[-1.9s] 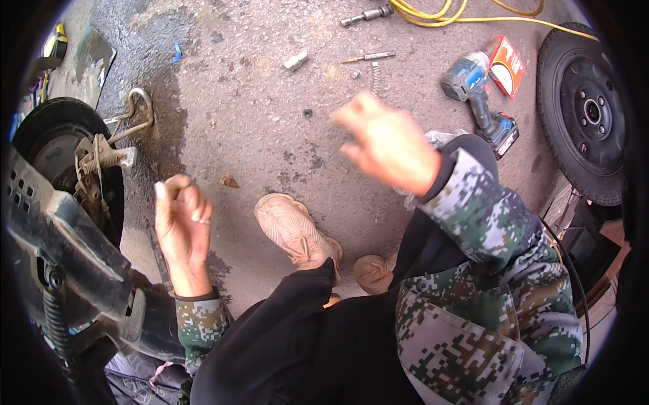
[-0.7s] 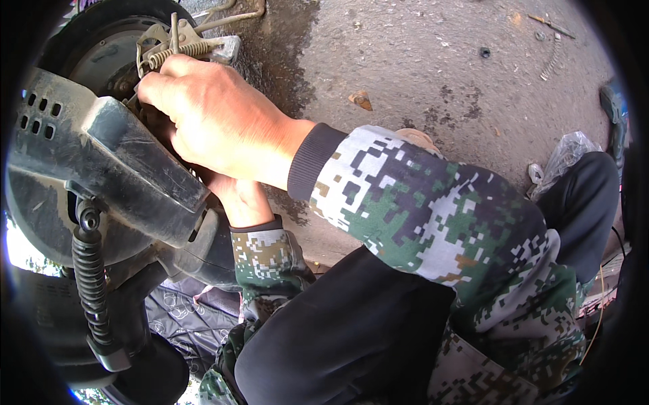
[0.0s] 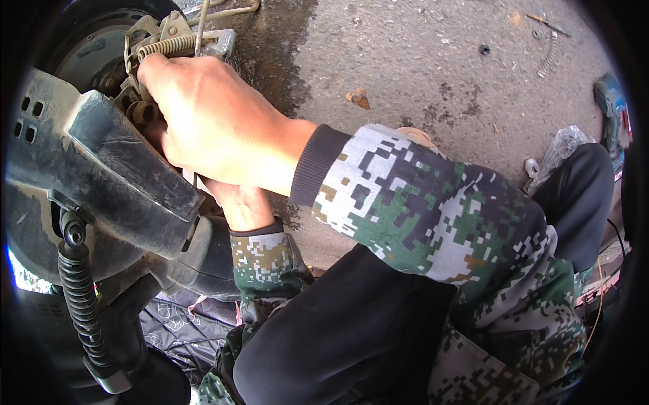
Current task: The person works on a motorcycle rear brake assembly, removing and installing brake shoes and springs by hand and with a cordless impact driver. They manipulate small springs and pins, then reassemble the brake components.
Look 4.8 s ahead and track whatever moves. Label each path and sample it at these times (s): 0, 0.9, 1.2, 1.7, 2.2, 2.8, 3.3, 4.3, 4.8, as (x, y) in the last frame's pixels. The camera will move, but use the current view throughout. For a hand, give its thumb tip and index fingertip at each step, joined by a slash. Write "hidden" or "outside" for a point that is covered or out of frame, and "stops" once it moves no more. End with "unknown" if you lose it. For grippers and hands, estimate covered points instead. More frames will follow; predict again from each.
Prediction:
brake cable with threaded rod end: (201, 30) (211, 35) (213, 39) (210, 34) (208, 35) (177, 42) (178, 41) (195, 157) (196, 158)
left hand: (198, 152)/(215, 122) (204, 144)/(222, 114) (205, 143)/(224, 114) (203, 148)/(223, 116) (201, 155)/(224, 122) (177, 174)/(194, 137) (178, 168)/(184, 141) (178, 172)/(181, 155) (179, 170)/(183, 153)
right hand: (157, 115)/(161, 97) (146, 119)/(185, 122) (149, 120)/(184, 130) (150, 125)/(178, 122) (156, 125)/(173, 116) (157, 124)/(173, 118) (167, 125)/(176, 112) (143, 87)/(133, 41) (147, 88)/(138, 51)

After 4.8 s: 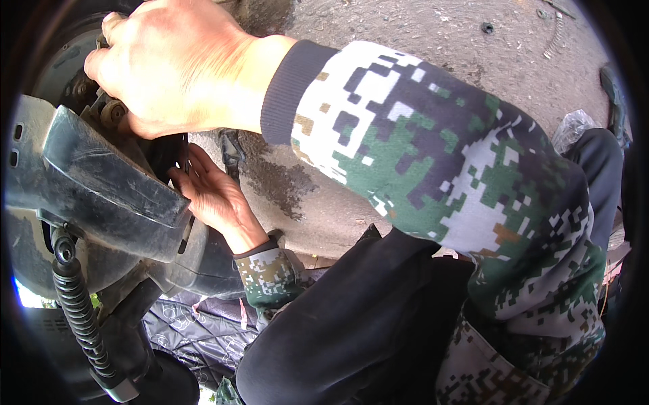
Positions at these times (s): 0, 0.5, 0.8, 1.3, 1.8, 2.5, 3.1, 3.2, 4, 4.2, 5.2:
brake cable with threaded rod end: (186, 157) (184, 159) (190, 17) (192, 16) (192, 17) (191, 18) (179, 89) (176, 88) (176, 88) (171, 90) (155, 99)
left hand: (170, 170)/(176, 152) (168, 163)/(171, 141) (173, 162)/(178, 140) (173, 164)/(175, 142) (179, 161)/(181, 139) (183, 166)/(180, 140) (164, 160)/(173, 140) (162, 161)/(177, 138) (176, 137)/(176, 126) (165, 129)/(169, 118) (165, 132)/(158, 125)
right hand: (126, 91)/(113, 54) (136, 97)/(127, 59) (129, 107)/(131, 93) (152, 120)/(163, 101) (134, 117)/(159, 110) (125, 119)/(153, 102) (246, 109)/(266, 95) (268, 113)/(290, 101) (367, 159)/(386, 143) (370, 155)/(387, 139) (378, 159)/(392, 144)

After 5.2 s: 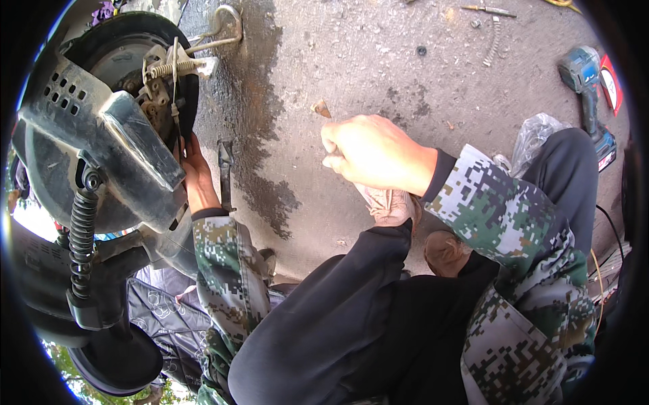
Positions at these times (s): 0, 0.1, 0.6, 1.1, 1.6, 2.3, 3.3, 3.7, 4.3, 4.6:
brake cable with threaded rod end: (174, 109) (175, 108) (175, 111) (175, 109) (179, 110) (184, 111) (185, 112) (184, 111) (158, 103) (158, 103)
left hand: (177, 142)/(172, 136) (175, 141)/(173, 135) (175, 140)/(172, 133) (176, 140)/(177, 133) (166, 143)/(168, 132) (169, 139)/(170, 133) (163, 149)/(167, 142) (166, 152)/(167, 147) (175, 157)/(171, 148) (195, 153)/(187, 152)
right hand: (332, 162)/(343, 150) (334, 168)/(343, 156) (332, 158)/(342, 147) (329, 157)/(339, 148) (328, 156)/(334, 147) (317, 143)/(331, 135) (326, 135)/(344, 126) (328, 129)/(344, 120) (334, 135)/(345, 128) (330, 128)/(340, 116)

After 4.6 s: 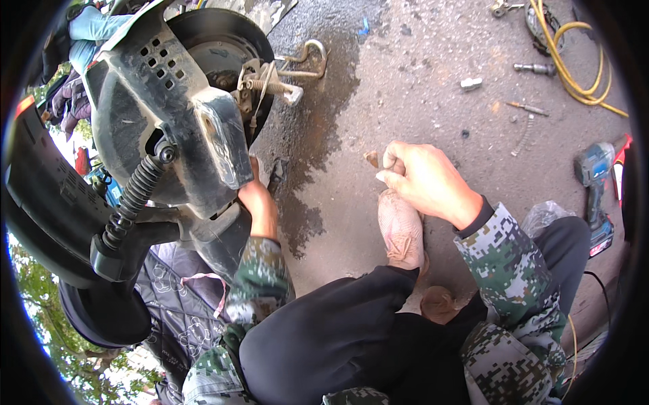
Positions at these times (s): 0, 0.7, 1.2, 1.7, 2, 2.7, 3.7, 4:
blue cordless impact driver: (594, 184) (555, 168) (592, 168) (418, 251) (424, 234) (503, 182) (559, 90) (564, 99)
short rusty socket: hidden hidden (595, 115) (356, 202) (359, 174) (464, 96) (506, 94) (506, 94)
left hand: (253, 161)/(244, 158) (328, 166)/(330, 152) (357, 175)/(357, 160) (388, 209)/(368, 197) (380, 172)/(356, 179) (432, 127)/(435, 81) (393, 195)/(412, 146) unknown
right hand: (384, 175)/(393, 167) (552, 184)/(573, 169) (588, 175)/(590, 161) (426, 262)/(420, 206) (419, 250)/(417, 219) (477, 186)/(478, 179) (553, 89)/(561, 86) unknown

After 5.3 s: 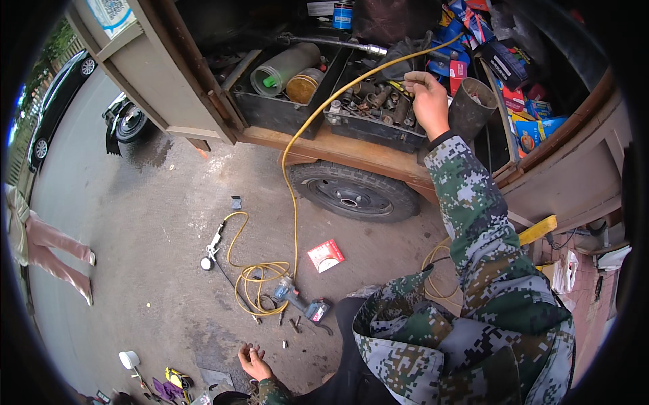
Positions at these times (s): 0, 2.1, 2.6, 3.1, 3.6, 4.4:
blue cordless impact driver: (295, 298) (295, 298) (295, 298) (295, 298) (291, 285) (316, 363)
long deep steel socket: hidden hidden hidden (297, 381) (304, 401) (284, 385)
left hand: (251, 349)/(245, 343) (268, 361)/(264, 357) (275, 374)/(269, 366) (304, 376)/(305, 376) (301, 396)/(305, 397) (271, 389)/(278, 382)

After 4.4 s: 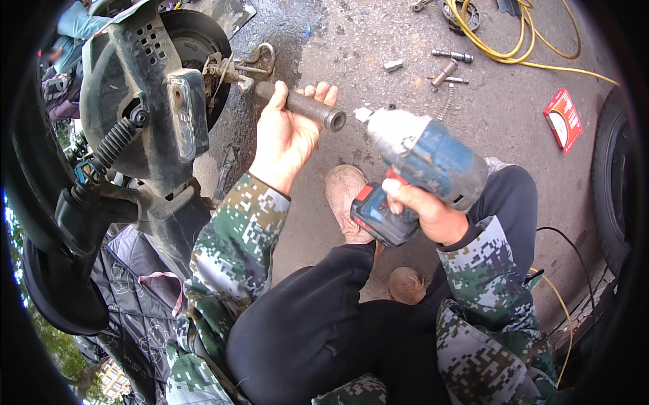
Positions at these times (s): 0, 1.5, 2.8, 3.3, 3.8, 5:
blue cordless impact driver: (421, 167) (409, 139) (338, 150) (338, 149) (334, 147) (330, 153)
long deep steel socket: (301, 105) (308, 103) (252, 106) (251, 107) stops
left hand: (274, 85)/(302, 90) (294, 99)/(310, 90) (223, 91)/(248, 100) (229, 99)/(249, 101) (228, 102)/(245, 93) (226, 96)/(246, 93)
right hand: (389, 183)/(392, 182) (392, 163)/(367, 154) (308, 180)/(310, 153) (312, 168)/(313, 155) (306, 170)/(306, 157) (302, 177)/(300, 168)

